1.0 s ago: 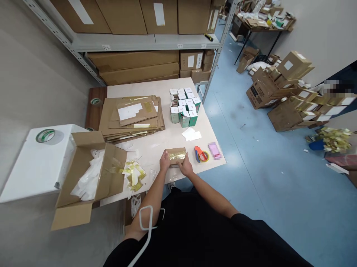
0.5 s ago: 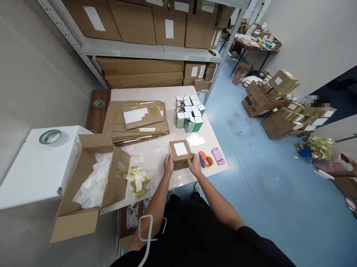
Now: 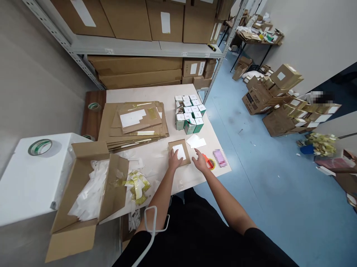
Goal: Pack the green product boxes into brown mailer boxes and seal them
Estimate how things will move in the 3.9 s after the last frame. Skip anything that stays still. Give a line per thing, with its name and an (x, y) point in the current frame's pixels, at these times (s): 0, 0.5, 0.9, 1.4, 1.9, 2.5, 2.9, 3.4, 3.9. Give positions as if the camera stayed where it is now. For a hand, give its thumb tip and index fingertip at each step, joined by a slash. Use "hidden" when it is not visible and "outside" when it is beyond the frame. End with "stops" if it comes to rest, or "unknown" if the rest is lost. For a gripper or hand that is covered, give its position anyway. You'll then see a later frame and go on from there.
white label sheet: (195, 142) (193, 141) (191, 143) (196, 143) (200, 143) (199, 142) (198, 142) (192, 144) (183, 135)
left hand: (182, 158)/(177, 150) (183, 166)/(176, 155) (182, 167)/(175, 156) (182, 165)/(176, 154) (183, 165)/(175, 153) (195, 140)/(191, 139) (193, 138)/(193, 142) (188, 138)/(187, 140) (181, 139)/(178, 141)
right hand: (193, 158)/(194, 149) (194, 141)/(196, 138) (193, 139)/(196, 136) (202, 141)/(201, 141) (204, 140)/(206, 144) (206, 138)/(208, 142) (206, 143)/(205, 139) (198, 143)/(198, 144) (202, 140)/(199, 137)

